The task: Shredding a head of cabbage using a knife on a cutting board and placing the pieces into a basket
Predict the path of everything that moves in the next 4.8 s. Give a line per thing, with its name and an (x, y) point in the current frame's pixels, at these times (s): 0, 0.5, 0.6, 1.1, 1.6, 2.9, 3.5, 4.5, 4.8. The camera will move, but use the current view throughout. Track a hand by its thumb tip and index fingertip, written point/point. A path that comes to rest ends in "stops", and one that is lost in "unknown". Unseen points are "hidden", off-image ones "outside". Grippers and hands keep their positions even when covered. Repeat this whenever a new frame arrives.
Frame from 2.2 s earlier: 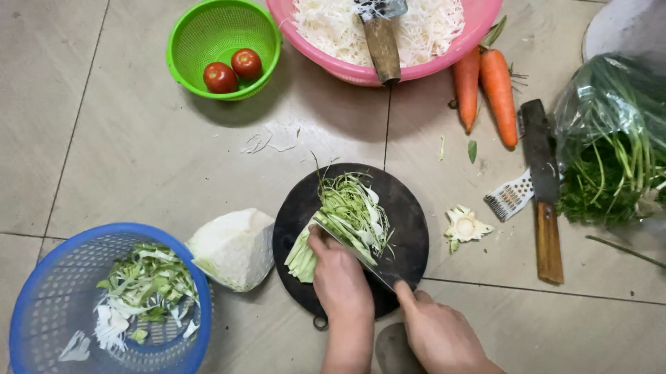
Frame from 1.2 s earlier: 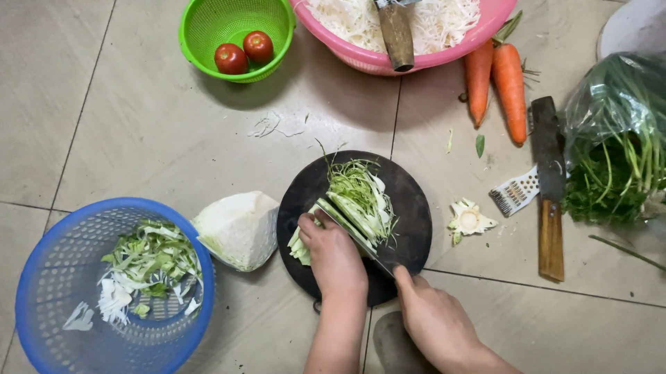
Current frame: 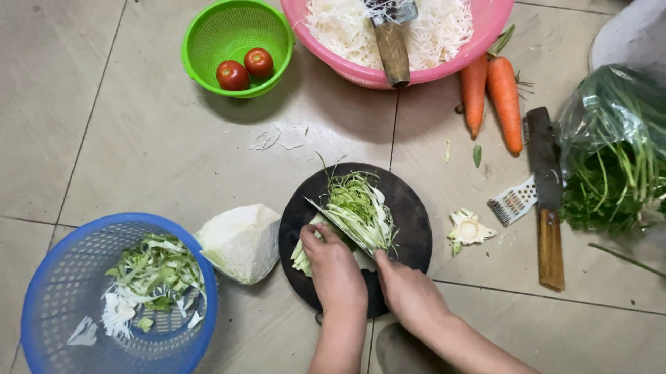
black-handled kitchen knife: (346, 230) (344, 237) (345, 234) (344, 240) (365, 271) (345, 245) (341, 248) (340, 244) (356, 271)
left hand: (333, 250)/(317, 225) (332, 247)/(316, 224) (329, 251)/(315, 225) (324, 238)/(319, 227) (320, 244)/(316, 236) (325, 248)/(319, 235) (324, 250)/(322, 241) (315, 254)/(318, 245) (316, 263)/(319, 257)
right hand: (385, 281)/(380, 265) (389, 288)/(376, 266) (376, 276)/(377, 264) (391, 294)/(375, 265) (387, 301)/(396, 302) (370, 280)/(376, 277) (380, 291)/(379, 286) (368, 287)/(375, 278) (380, 304)/(390, 304)

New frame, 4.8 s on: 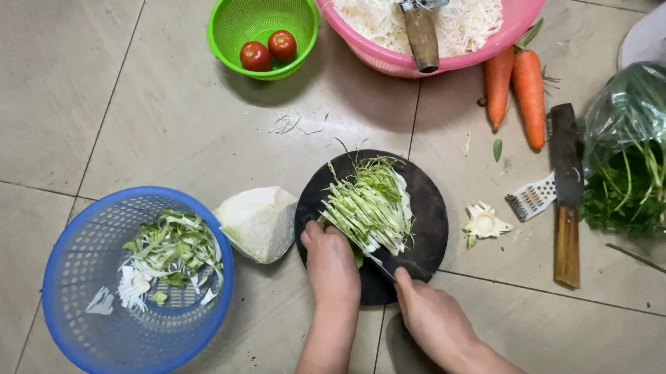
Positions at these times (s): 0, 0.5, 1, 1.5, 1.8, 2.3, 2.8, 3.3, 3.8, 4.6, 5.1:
black-handled kitchen knife: (371, 259) (364, 235) (352, 241) (367, 257) (360, 256) (365, 243) (366, 253) (367, 253) (363, 244) (357, 259) (422, 170)
left hand: (331, 248)/(335, 243) (330, 241)/(330, 234) (328, 251)/(328, 233) (332, 246)/(331, 235) (326, 253)/(328, 246) (339, 242)/(333, 239) (329, 242)/(329, 244) (330, 254)/(332, 251) (322, 264)/(328, 254) (323, 261)/(330, 253) (340, 236)/(306, 220)
right hand: (395, 292)/(405, 293) (391, 282)/(401, 283) (379, 280)/(390, 281) (393, 296)/(406, 299) (387, 295)/(401, 297) (392, 284)/(404, 287) (396, 296)/(407, 295) (396, 295)/(409, 295) (390, 285)/(402, 285) (385, 296)/(394, 294) (449, 208)/(461, 214)

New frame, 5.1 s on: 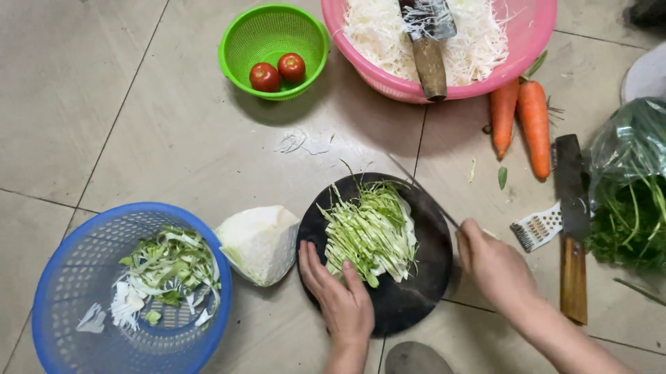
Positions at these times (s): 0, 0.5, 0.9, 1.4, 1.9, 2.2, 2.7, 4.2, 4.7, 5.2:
black-handled kitchen knife: (429, 196) (394, 222) (398, 219) (188, 276) (393, 241) (418, 239) (406, 271) (430, 253) (389, 232) (414, 218)
cabbage wedge: (258, 244) (258, 244) (258, 244) (258, 244) (258, 244) (258, 244) (259, 242) (371, 305) (359, 323) (347, 249)
bunch of shredded green cabbage: (370, 232) (375, 222) (373, 227) (131, 288) (141, 288) stops
left hand: (344, 263)/(310, 244) (391, 221)/(362, 205) (383, 235)/(347, 214) (136, 308)/(90, 285) (125, 304)/(132, 316) (273, 287)/(254, 287) (245, 226)/(226, 231) (364, 352)/(335, 298) (359, 358)/(335, 301) (362, 274)/(331, 244)
right hand: (456, 237)/(468, 243) (416, 282)/(422, 262) (417, 300)/(423, 271) (238, 334)/(252, 334) (405, 297)/(406, 304) (426, 294)/(429, 303) (426, 327)/(434, 330) (420, 304)/(420, 285) (393, 296)/(391, 266) (409, 262)/(409, 258)

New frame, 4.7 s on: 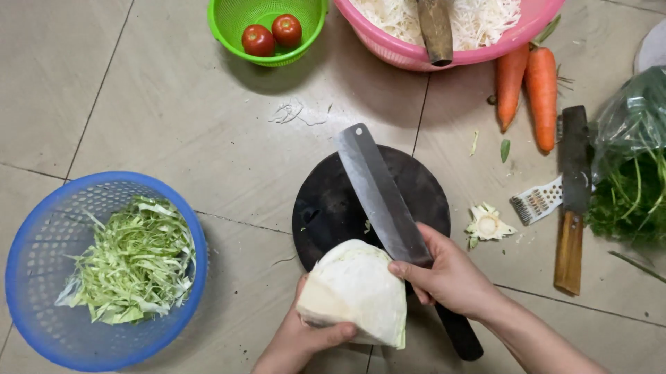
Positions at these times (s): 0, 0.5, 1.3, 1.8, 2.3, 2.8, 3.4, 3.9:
black-handled kitchen knife: (387, 203) (413, 188) (443, 181) (422, 181) (431, 196) (448, 216) (408, 230) (393, 244)
cabbage wedge: (355, 293) (343, 220) (360, 230) (360, 230) (360, 230) (360, 230) (369, 227) (362, 219)
few thin white vegetable strands: (293, 113) (293, 113) (293, 113) (308, 123) hidden hidden hidden hidden
left hand: (354, 326)/(332, 271) (359, 245)/(326, 213) (305, 130)/(272, 113) (297, 131)/(299, 132) outside (389, 219)/(354, 166) (401, 261)/(329, 199) (359, 221)/(341, 210)
right hand: (390, 267)/(388, 237) (406, 232)/(407, 229) (435, 225)/(434, 224) (419, 225)/(415, 222) (427, 237)/(425, 236) (459, 278)/(450, 253) (454, 307)/(444, 265) (445, 322)/(438, 278)

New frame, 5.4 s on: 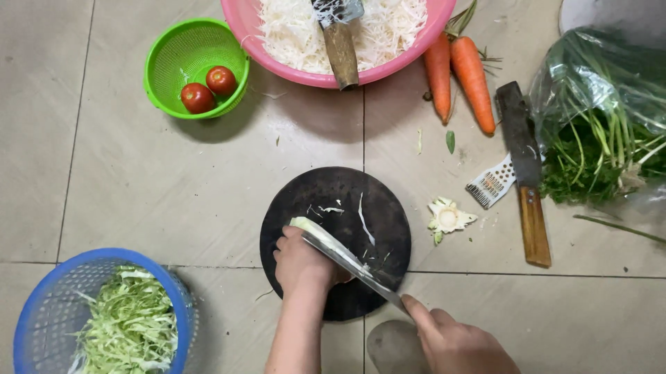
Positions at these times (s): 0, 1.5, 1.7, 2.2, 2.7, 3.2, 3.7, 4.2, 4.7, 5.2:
black-handled kitchen knife: (356, 270) (349, 260) (352, 266) (334, 248) (338, 245) (348, 266) (326, 241) (335, 248) (367, 261) (424, 224)
cabbage wedge: (321, 243) (321, 244) (321, 244) (321, 246) (325, 248) (323, 247) (321, 247) (324, 249) (327, 250) (316, 279)
left hand: (348, 269)/(299, 239) (352, 270)/(298, 238) (339, 256)/(297, 236) (353, 277)/(296, 238) (353, 274)/(296, 241) (342, 264)/(296, 236) (351, 275)/(296, 239) (357, 273)/(296, 241) (350, 276)/(295, 240) (342, 245)/(263, 220)
right hand: (426, 327)/(405, 300) (412, 329)/(398, 290) (427, 340)/(403, 298) (398, 306)/(381, 285) (375, 269)/(383, 297) (424, 336)/(401, 299) (389, 299)/(372, 281) (387, 298)/(379, 280) (396, 295)/(390, 284) (467, 281)/(468, 250)

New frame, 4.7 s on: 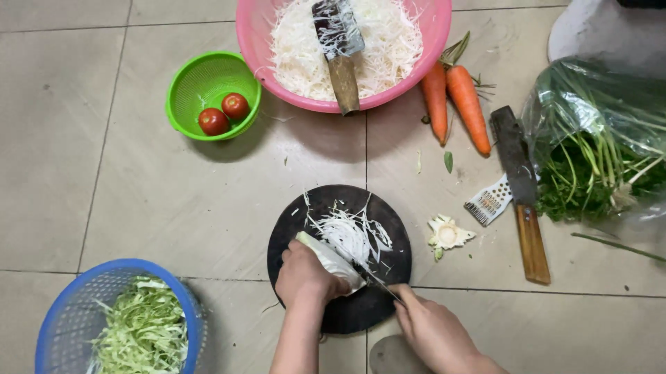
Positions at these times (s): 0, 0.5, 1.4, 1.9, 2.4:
black-handled kitchen knife: (369, 274) (424, 239) (409, 251) (392, 225) (97, 343)
cabbage wedge: (331, 263) (318, 292) stops
handful of shredded white cabbage: (350, 234) (350, 234) (353, 238) (328, 252) outside
left hand: (353, 288)/(301, 253) (344, 256)/(272, 233) (360, 246)/(339, 218) (332, 227)/(323, 201) (53, 364)/(16, 342)
right hand: (397, 307)/(391, 296) (465, 294)/(466, 264) (441, 278)/(432, 245) (433, 261)/(425, 220) (152, 338)/(162, 336)

